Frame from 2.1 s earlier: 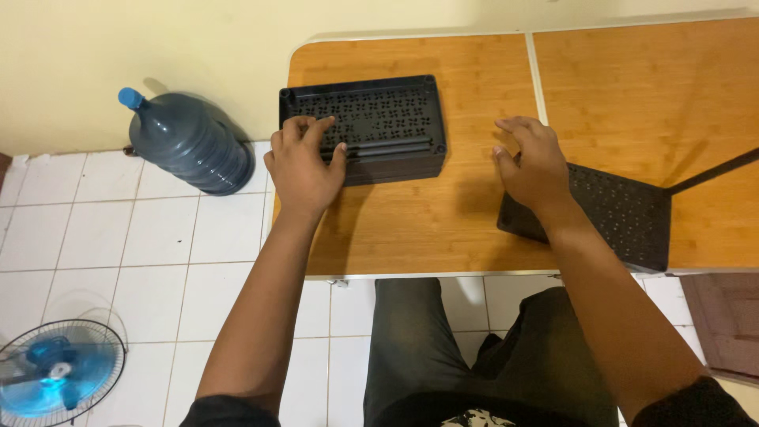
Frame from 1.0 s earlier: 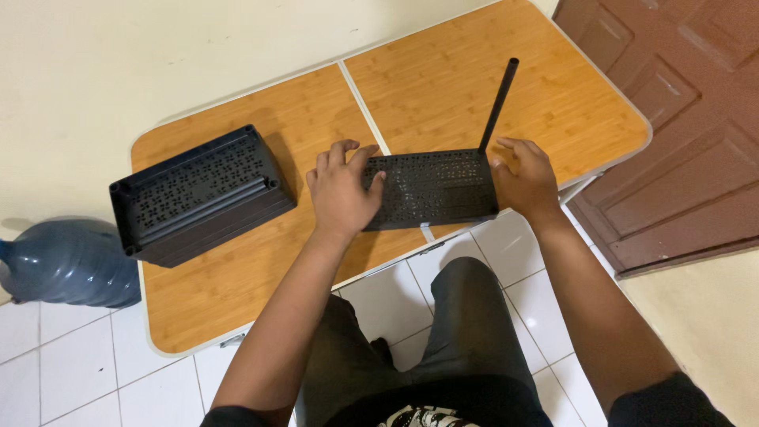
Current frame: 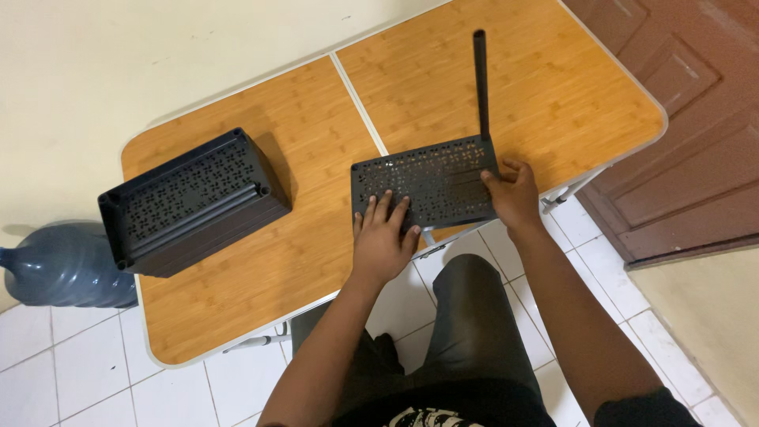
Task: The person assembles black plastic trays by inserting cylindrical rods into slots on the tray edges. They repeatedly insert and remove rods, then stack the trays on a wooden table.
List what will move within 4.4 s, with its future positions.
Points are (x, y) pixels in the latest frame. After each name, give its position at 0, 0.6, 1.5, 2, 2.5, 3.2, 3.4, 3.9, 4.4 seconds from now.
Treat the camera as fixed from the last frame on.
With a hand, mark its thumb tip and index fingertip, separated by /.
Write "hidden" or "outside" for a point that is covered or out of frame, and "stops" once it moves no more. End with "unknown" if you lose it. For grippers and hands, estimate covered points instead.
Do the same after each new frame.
black perforated plastic tray: (425, 186) (419, 168) (357, 209) (355, 231) (353, 225) (360, 217) stops
black cylindrical rod: (482, 85) (379, 84) (244, 224) (251, 254) (248, 269) (263, 270) stops
left hand: (417, 228)/(405, 197) (405, 228)/(392, 196) (301, 209)/(307, 183) (327, 236)/(331, 212) (308, 250)/(319, 219) (318, 252)/(319, 224) (319, 253)/(314, 239) (324, 254)/(316, 240) (329, 253)/(325, 239)
right hand: (486, 174)/(502, 162) (467, 156)/(479, 121) (364, 252)/(381, 194) (345, 248)/(335, 199) (344, 243)/(321, 195) (357, 233)/(353, 210) (356, 232)/(352, 210) (349, 233)/(354, 209) (353, 227)/(360, 210)

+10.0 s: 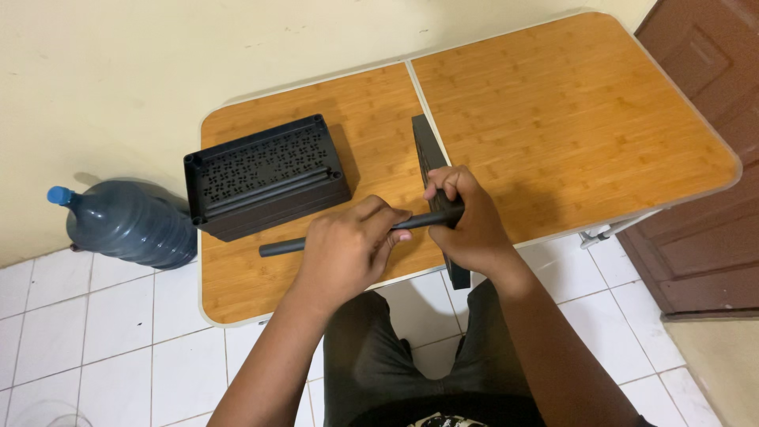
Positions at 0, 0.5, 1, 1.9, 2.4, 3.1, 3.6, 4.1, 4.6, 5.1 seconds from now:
right hand: (436, 222)/(448, 198) (434, 219)/(445, 198) (431, 218)/(445, 197) (435, 216)/(448, 194) (431, 219)/(440, 194) (428, 223)/(434, 199) (432, 223)/(431, 197) (433, 223)/(430, 198) (428, 223)/(442, 203) (428, 225)/(435, 199)

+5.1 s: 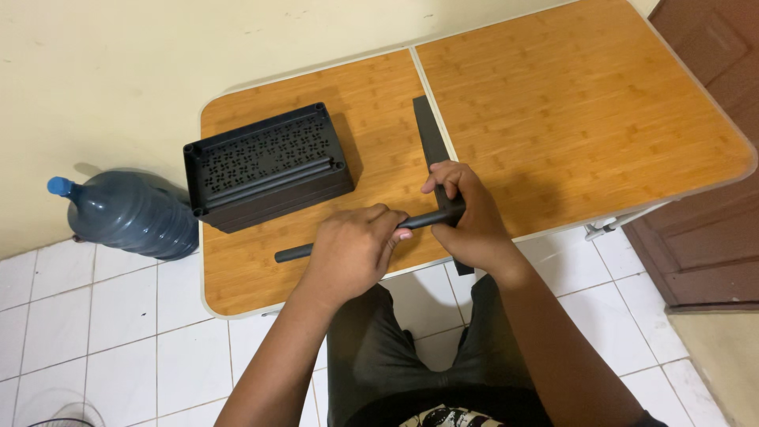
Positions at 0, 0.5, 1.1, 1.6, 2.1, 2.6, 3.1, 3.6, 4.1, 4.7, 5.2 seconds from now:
black perforated plastic tray: (441, 186) (443, 184) (447, 185) (446, 177) (455, 161) (473, 166) (475, 176) (475, 177) (471, 183) stops
black cylindrical rod: (362, 235) (361, 227) (367, 231) (369, 221) (378, 238) (403, 248) (415, 243) (420, 249) (414, 251) (421, 221) (372, 204)
left hand: (413, 232)/(402, 221) (412, 227)/(406, 215) (417, 224)/(404, 222) (420, 227)/(409, 215) (421, 234)/(413, 218) (423, 240)/(423, 223) (425, 246)/(432, 221) (433, 251)/(426, 239) (430, 254)/(425, 243) (346, 241)/(337, 231) (293, 241)/(279, 223)
right hand: (432, 217)/(439, 191) (439, 214)/(441, 188) (444, 214)/(451, 190) (456, 215)/(454, 187) (469, 213)/(475, 182) (497, 216)/(517, 180) (497, 220)/(518, 202) (502, 213)/(515, 209) (491, 219)/(483, 220) (505, 205)/(500, 194) (454, 185)/(453, 186)

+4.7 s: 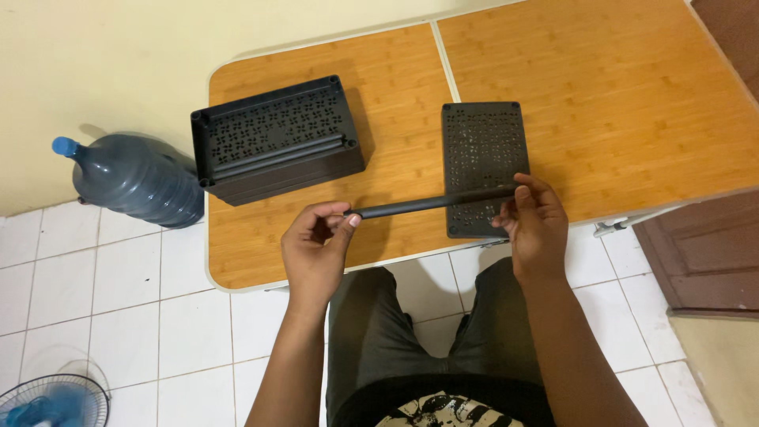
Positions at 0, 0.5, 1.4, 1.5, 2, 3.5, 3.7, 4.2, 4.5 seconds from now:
black perforated plastic tray: (486, 168) (486, 168) (486, 168) (486, 168) (486, 168) (477, 172) (477, 169) (484, 161) (483, 148)
black cylindrical rod: (433, 203) (379, 184) (274, 149) (275, 144) (281, 149) (273, 146) stops
left hand: (357, 217)/(348, 206) (303, 214)/(290, 195) (207, 171)/(199, 158) (210, 169)/(206, 158) (213, 169)/(214, 159) (380, 152)/(379, 127) (422, 174)/(411, 139) (455, 197)/(442, 168) (454, 197)/(439, 171)
right hand: (522, 190)/(518, 179) (471, 166)/(469, 167) (349, 137)/(355, 129) (338, 137)/(346, 122) (338, 149)/(347, 136) (485, 152)/(513, 132) (492, 163)/(526, 145) (496, 166)/(530, 130) (495, 153)/(537, 111)

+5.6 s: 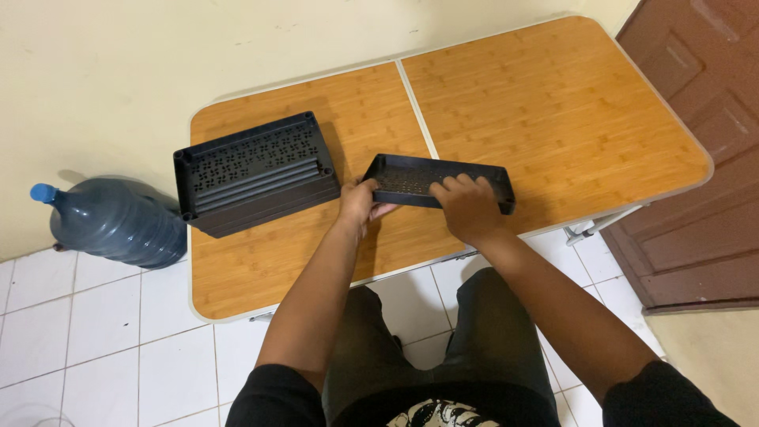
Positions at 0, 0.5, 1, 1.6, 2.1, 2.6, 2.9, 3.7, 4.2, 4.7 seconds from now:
black perforated plastic tray: (436, 184) (426, 153) (379, 139) (264, 161) (253, 170) (248, 168) (248, 166) (249, 171) stops
left hand: (378, 181)/(381, 175) (362, 174)/(353, 149) (314, 170)/(295, 143) (208, 203)/(193, 181) (207, 207)/(191, 190) (196, 200)/(178, 175) (194, 203)/(182, 182) (194, 205)/(176, 176) (200, 209)/(183, 184) (197, 211)/(182, 183)
right hand: (441, 211)/(435, 193) (484, 161)/(498, 155) (453, 146)/(463, 129) (348, 162)/(356, 135) (333, 161)/(336, 140) (332, 161)/(335, 136) (336, 165)/(341, 141) (335, 176)/(342, 143) stops

